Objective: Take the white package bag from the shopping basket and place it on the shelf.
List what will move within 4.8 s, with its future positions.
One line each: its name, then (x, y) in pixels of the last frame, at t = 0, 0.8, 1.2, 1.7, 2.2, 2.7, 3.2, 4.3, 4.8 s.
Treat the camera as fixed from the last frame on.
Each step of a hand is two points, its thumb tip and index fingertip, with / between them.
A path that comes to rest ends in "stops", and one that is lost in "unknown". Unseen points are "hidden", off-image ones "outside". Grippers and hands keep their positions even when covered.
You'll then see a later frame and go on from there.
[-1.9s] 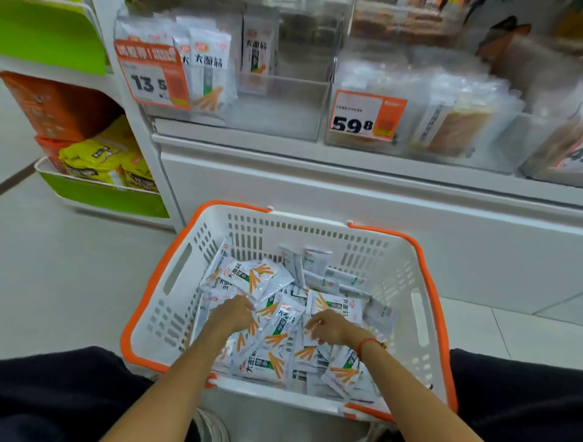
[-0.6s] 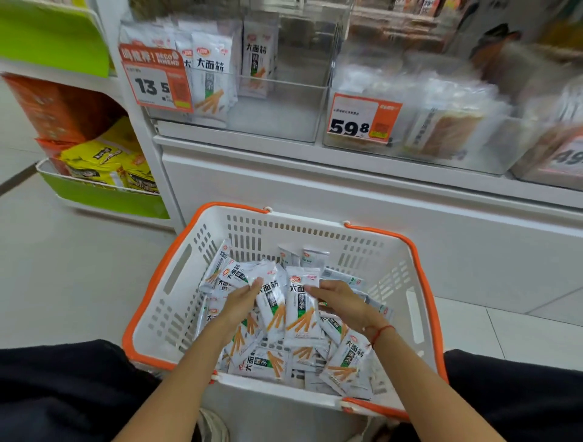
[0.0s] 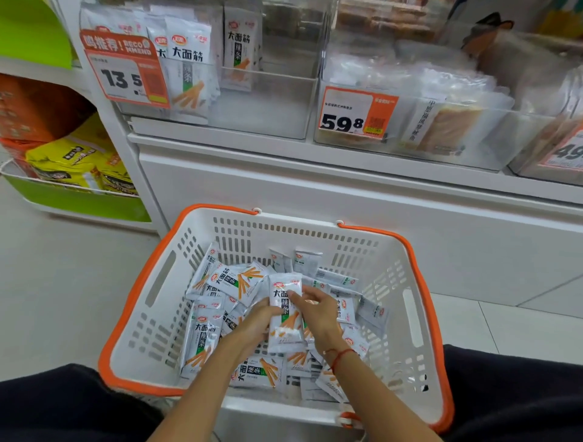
bunch of white snack packets: (286, 312) (267, 299) (272, 315) (288, 313) (286, 320) (273, 319) (266, 316) (260, 232) (232, 100)
left hand: (281, 310)/(288, 305) (263, 291)/(255, 289) (267, 305)/(261, 303) (285, 304)/(272, 302) (279, 314)/(288, 315) (265, 315)/(273, 321) (255, 318)/(262, 320) (247, 229)/(261, 236) (236, 117)/(229, 84)
right hand: (288, 291)/(291, 290) (341, 305)/(346, 301) (294, 303)/(305, 288) (279, 293)/(293, 270) (330, 288)/(332, 300) (336, 361)/(345, 356) (295, 310)/(302, 319) (264, 233)/(254, 226) (243, 103)/(242, 57)

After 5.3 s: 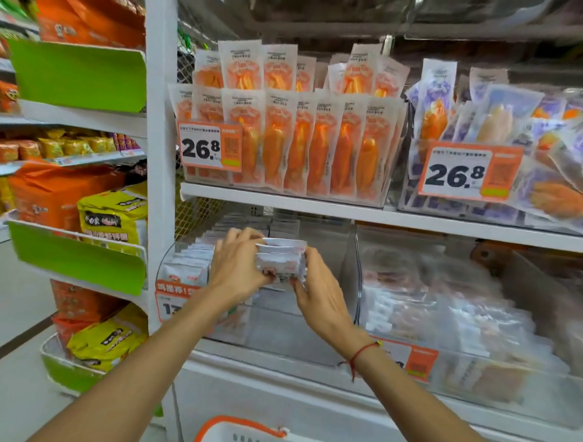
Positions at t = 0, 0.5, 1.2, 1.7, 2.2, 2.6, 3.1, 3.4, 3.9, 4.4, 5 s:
bunch of white snack packets: (281, 262) (276, 270) (277, 270) (272, 273) stops
left hand: (279, 271)/(274, 241) (271, 251)/(266, 230) (272, 258)/(276, 245) (273, 260)/(279, 254) (287, 346)/(297, 340) outside outside outside outside outside outside
right hand: (295, 276)/(292, 254) (281, 274)/(290, 257) (282, 283)/(277, 282) (297, 297)/(284, 277) (338, 367)/(321, 365) outside outside outside outside outside outside

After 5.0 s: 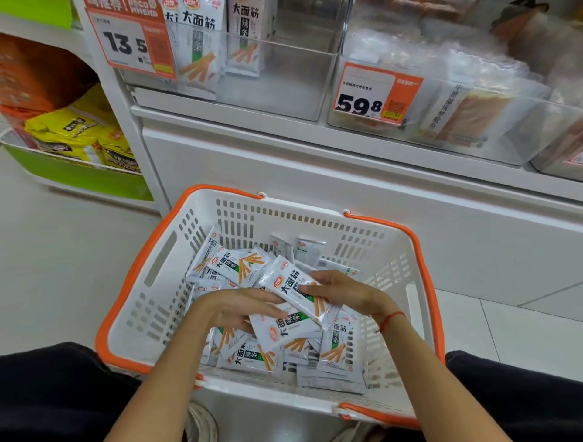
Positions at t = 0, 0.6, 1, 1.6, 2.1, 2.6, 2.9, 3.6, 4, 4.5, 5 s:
bunch of white snack packets: (293, 297) (286, 285) (277, 271) (248, 273) (257, 275) (277, 284) (286, 285) (265, 285) (266, 282) (286, 295) (296, 310)
left hand: (287, 315)/(294, 303) (272, 271)/(281, 274) (270, 264)/(273, 263) (241, 272)/(246, 267) (253, 270)/(244, 262) (269, 278)/(279, 275) (275, 273)/(287, 283) (258, 284)/(268, 285) (261, 281)/(261, 282) (282, 288)/(271, 285) (286, 284)/(285, 295)
right hand: (298, 286)/(292, 286) (294, 277)/(291, 273) (287, 274)/(277, 263) (322, 277)/(324, 283) (294, 255)/(292, 262) (294, 268)/(302, 265) (290, 265)/(297, 268) (341, 302)/(334, 282) (340, 298)/(332, 294) (348, 331)/(321, 323) (299, 291)/(294, 262)

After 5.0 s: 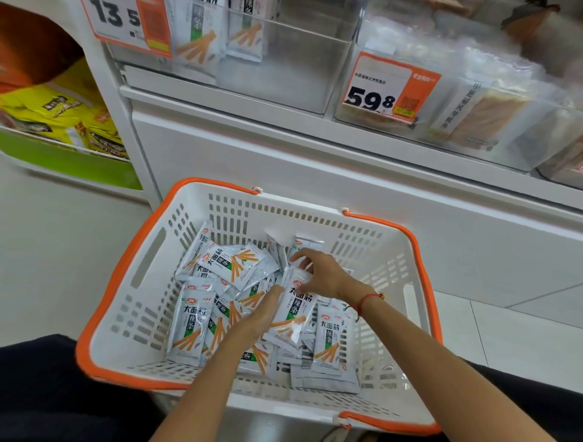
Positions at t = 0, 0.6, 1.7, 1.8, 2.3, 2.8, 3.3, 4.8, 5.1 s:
bunch of white snack packets: (291, 310) (277, 262) outside outside (253, 37) (247, 38) (244, 30) (241, 42) (241, 42)
left hand: (282, 283)/(280, 293) (269, 254)/(280, 257) outside outside (248, 3)/outside outside outside (219, 323)/(221, 303) (213, 312)/(220, 304)
right hand: (295, 290)/(291, 261) (294, 255)/(281, 256) outside outside (259, 30)/(256, 20) (247, 31)/(260, 38) (251, 34)/(257, 31) (298, 321)/(305, 305) (286, 327)/(296, 324)

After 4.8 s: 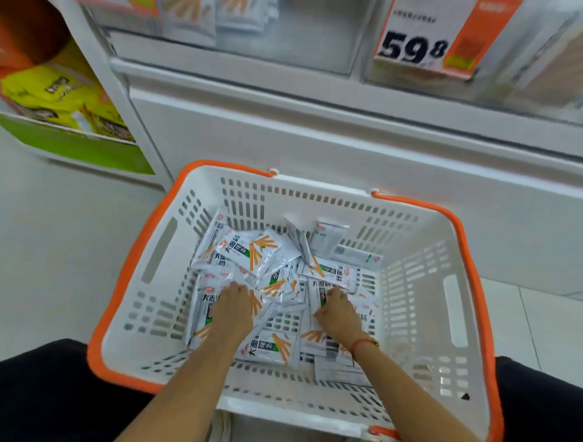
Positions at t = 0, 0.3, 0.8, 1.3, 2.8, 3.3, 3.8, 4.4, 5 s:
bunch of white snack packets: (321, 299) (313, 307) (325, 294) (323, 274) (277, 286) (290, 283) (279, 278) (282, 282) (281, 286)
left hand: (239, 313)/(241, 291) (233, 301)/(240, 292) (291, 315)/(292, 290) (292, 264)/(296, 273) (274, 279)/(280, 274) (294, 276)/(285, 270) (281, 277)/(283, 271) (283, 281)/(288, 274) (282, 286)/(283, 278)
right hand: (322, 310)/(329, 293) (309, 317)/(319, 314) (329, 285)/(322, 289) (338, 272)/(331, 276) (334, 285)/(333, 277) (297, 285)/(304, 279) (338, 273)/(335, 255) (335, 293)/(350, 314) (348, 302)/(342, 296)

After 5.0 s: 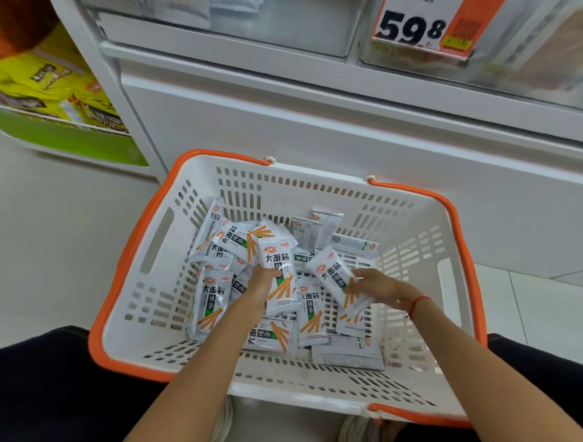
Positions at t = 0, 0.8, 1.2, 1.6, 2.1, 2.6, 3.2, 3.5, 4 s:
bunch of white snack packets: (279, 275) (278, 257) (276, 173) (263, 0) outside outside outside outside outside
left hand: (280, 275)/(280, 267) (271, 257)/(284, 255) (273, 164)/(275, 175) outside outside outside outside outside outside
right hand: (345, 289)/(339, 284) (278, 255)/(294, 250) (275, 189)/(263, 187) outside outside outside outside outside outside

